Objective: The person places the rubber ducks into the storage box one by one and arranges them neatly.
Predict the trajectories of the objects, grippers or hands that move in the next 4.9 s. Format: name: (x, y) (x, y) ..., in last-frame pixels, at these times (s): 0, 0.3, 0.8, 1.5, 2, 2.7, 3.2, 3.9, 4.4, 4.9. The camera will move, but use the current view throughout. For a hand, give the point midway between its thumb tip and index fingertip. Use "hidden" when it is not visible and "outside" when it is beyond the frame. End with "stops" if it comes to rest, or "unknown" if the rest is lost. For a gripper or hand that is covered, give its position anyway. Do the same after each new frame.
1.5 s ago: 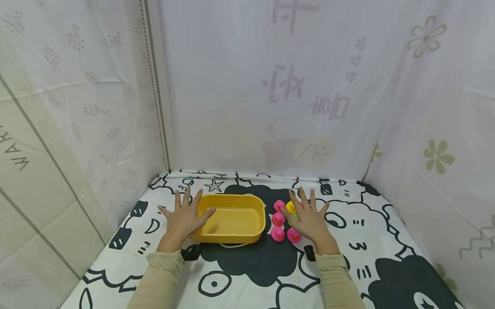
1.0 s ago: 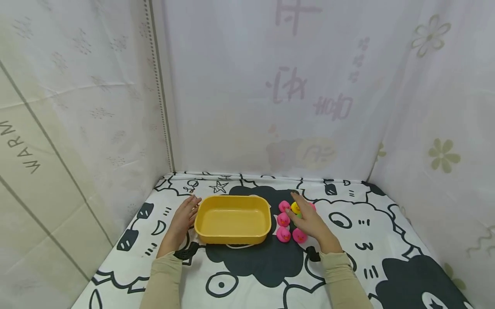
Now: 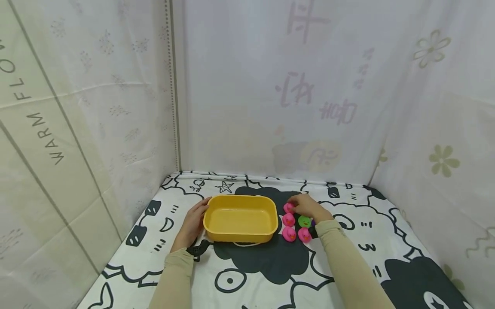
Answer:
pink rubber duck: (288, 208) (289, 203) (275, 191) (245, 197) (238, 201) (225, 208) (224, 211) stops
right hand: (283, 208) (283, 203) (269, 190) (239, 196) (231, 201) (218, 206) (217, 209) (214, 212) (214, 210) (232, 198)

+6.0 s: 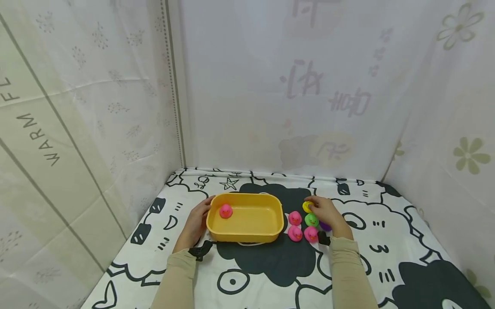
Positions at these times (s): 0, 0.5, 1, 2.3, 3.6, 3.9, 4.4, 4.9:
yellow rubber duck: (307, 206) (307, 207) (308, 206) (300, 203) (268, 193) (251, 199) (241, 209) (240, 210)
right hand: (302, 204) (303, 205) (302, 205) (296, 202) (260, 193) (244, 199) (232, 207) (232, 209)

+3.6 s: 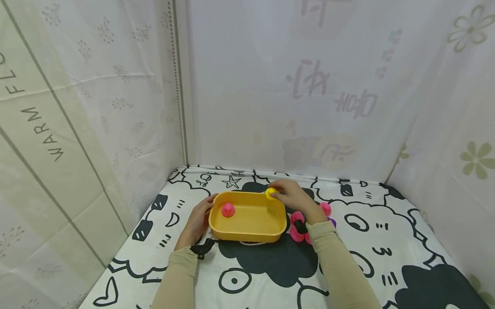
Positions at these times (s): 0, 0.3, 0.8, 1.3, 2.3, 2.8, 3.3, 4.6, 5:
yellow rubber duck: (271, 193) (254, 198) (244, 208) stops
right hand: (263, 192) (247, 198) (235, 206) (235, 208) (234, 209) (234, 207) (244, 197) (320, 205) (322, 207)

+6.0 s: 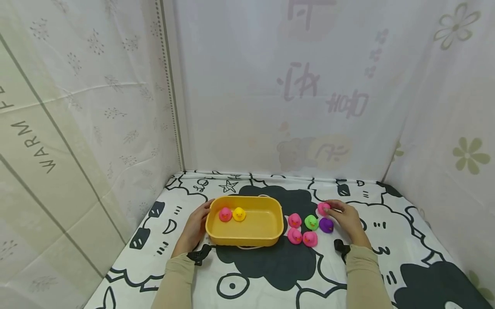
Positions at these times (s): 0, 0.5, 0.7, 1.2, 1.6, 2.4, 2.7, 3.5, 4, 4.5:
pink rubber duck: (323, 209) (322, 207) (320, 204) (309, 201) (289, 196) (258, 208) (256, 208) (252, 213) (252, 217) (251, 217)
right hand: (321, 207) (320, 205) (318, 203) (306, 199) (285, 196) (250, 206) (248, 207) (244, 212) (243, 217) (245, 217)

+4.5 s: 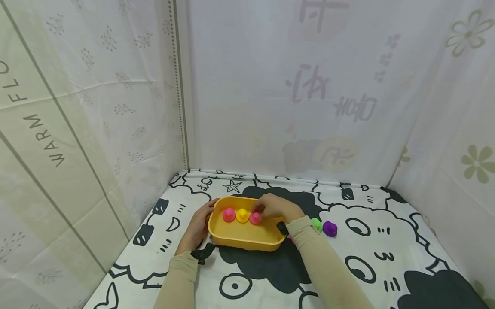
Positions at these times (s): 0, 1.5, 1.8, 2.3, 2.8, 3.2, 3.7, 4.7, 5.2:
right hand: (249, 218) (251, 212) (253, 210) (273, 204) (309, 202) (319, 212) (324, 220) (325, 226) (326, 221)

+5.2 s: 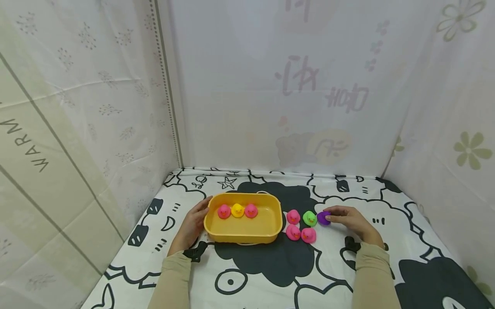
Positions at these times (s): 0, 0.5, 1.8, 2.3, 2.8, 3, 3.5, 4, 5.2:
purple rubber duck: (324, 218) (324, 218) (298, 202) (273, 202) (265, 206) (266, 208) (264, 214) stops
right hand: (321, 215) (322, 214) (295, 199) (269, 200) (258, 207) (257, 209) (257, 213) (257, 213) (256, 207)

